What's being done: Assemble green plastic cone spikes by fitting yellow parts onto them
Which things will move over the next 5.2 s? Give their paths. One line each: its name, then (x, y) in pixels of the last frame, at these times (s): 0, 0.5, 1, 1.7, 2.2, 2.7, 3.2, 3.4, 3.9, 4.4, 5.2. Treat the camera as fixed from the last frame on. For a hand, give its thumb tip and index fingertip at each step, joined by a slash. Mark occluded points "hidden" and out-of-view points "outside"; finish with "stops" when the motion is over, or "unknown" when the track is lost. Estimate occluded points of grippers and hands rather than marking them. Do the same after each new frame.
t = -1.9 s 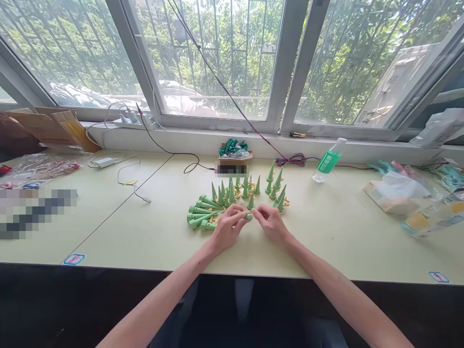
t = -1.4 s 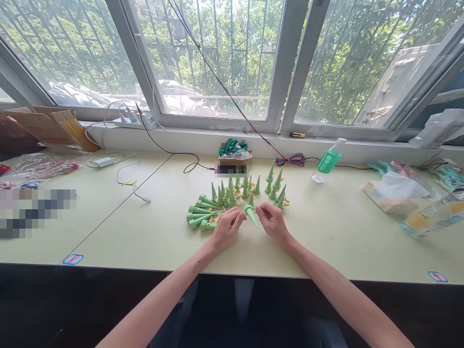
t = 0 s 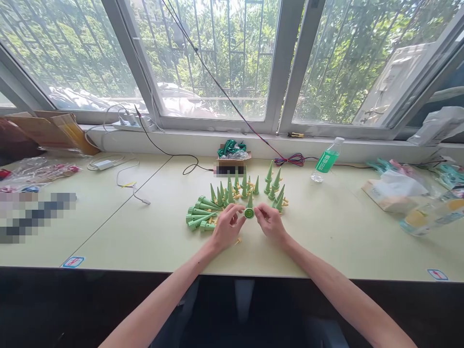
left hand: (245, 216)/(247, 212) (243, 214)/(236, 229) (249, 223)/(252, 215) (242, 215)/(243, 228) (249, 221)/(243, 222) (248, 222)/(247, 216) (245, 220)/(247, 216) (247, 220)/(244, 220) (244, 217)/(243, 225) (241, 213)/(239, 231) (248, 222)/(249, 209)

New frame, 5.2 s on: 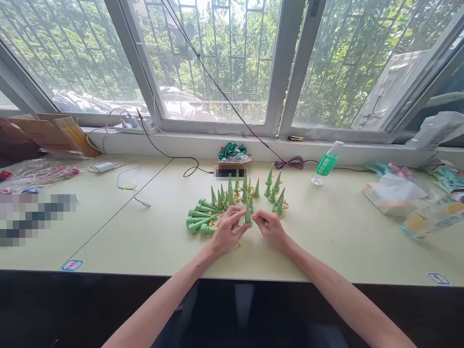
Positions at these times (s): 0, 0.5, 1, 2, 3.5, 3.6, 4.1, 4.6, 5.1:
left hand: (249, 225)/(250, 211) (244, 218)/(244, 219) (241, 215)/(246, 233) (250, 225)/(248, 219) (249, 220)/(250, 213) (248, 218)/(248, 214) (244, 213)/(244, 232) (248, 217)/(239, 230) (253, 221)/(255, 211)

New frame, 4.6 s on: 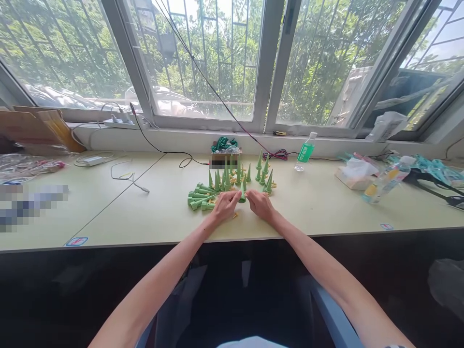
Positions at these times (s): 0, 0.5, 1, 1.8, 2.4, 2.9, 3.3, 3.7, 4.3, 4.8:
left hand: (241, 192)/(234, 205) (245, 197)/(246, 189) (239, 190)/(241, 208) (242, 192)/(240, 206) (247, 199)/(246, 194) (245, 199)/(246, 182) (242, 196)/(245, 182) (243, 197)/(245, 186) (243, 198)/(243, 187) (243, 198)/(242, 192)

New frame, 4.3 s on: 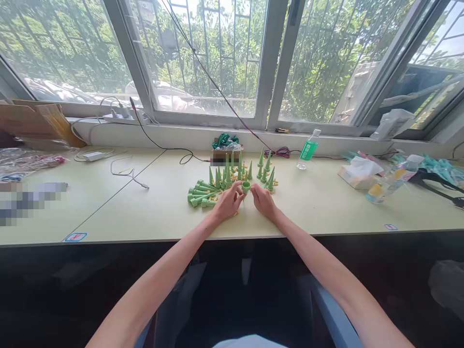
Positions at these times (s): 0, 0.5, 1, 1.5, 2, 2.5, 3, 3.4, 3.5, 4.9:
left hand: (244, 196)/(244, 185) (244, 195)/(243, 190) (245, 195)/(240, 196) (246, 196)/(243, 197) (239, 186)/(242, 196) (240, 186)/(241, 208) (246, 193)/(241, 203) (247, 195)/(245, 194) (244, 191)/(242, 194) (246, 196)/(240, 197)

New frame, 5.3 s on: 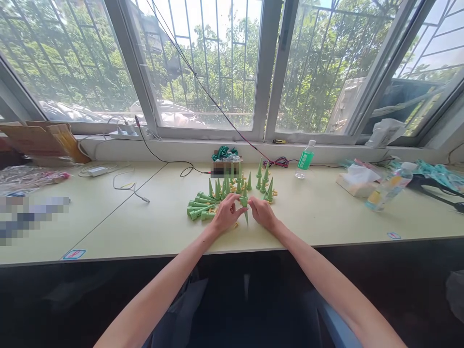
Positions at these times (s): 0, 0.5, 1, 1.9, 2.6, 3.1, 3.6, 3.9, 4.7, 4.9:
left hand: (247, 208)/(243, 200) (245, 206)/(243, 199) (244, 206)/(243, 199) (245, 208)/(244, 203) (239, 199)/(241, 218) (241, 200)/(241, 218) (248, 208)/(246, 201) (247, 207)/(246, 201) (245, 202)/(240, 215) (248, 208)/(243, 211)

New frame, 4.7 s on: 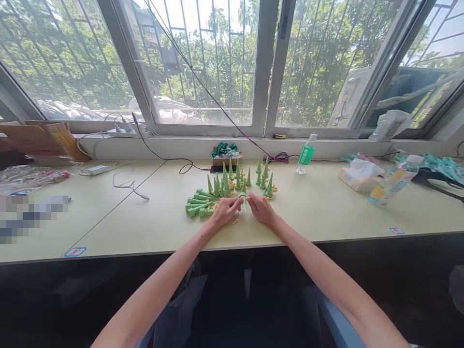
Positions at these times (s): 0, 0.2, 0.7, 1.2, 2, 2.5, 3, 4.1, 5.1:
green plastic cone spike: (243, 201) (245, 205) (245, 201) (245, 197) (244, 200) (244, 199) hidden hidden (261, 200)
left hand: (243, 199)/(239, 212) (247, 205)/(242, 208) (247, 206)/(246, 190) (244, 202)/(245, 195) (246, 204)/(243, 208) (246, 205)/(246, 202) (240, 200)/(245, 200) (240, 201)/(240, 204) (241, 202)/(240, 202)
right hand: (248, 198)/(250, 206) (249, 196)/(250, 205) (251, 196)/(251, 206) (251, 194)/(251, 203) (248, 197)/(248, 205) (247, 196)/(245, 203) (241, 203)/(248, 208) (240, 205)/(249, 212) (239, 218)/(243, 221)

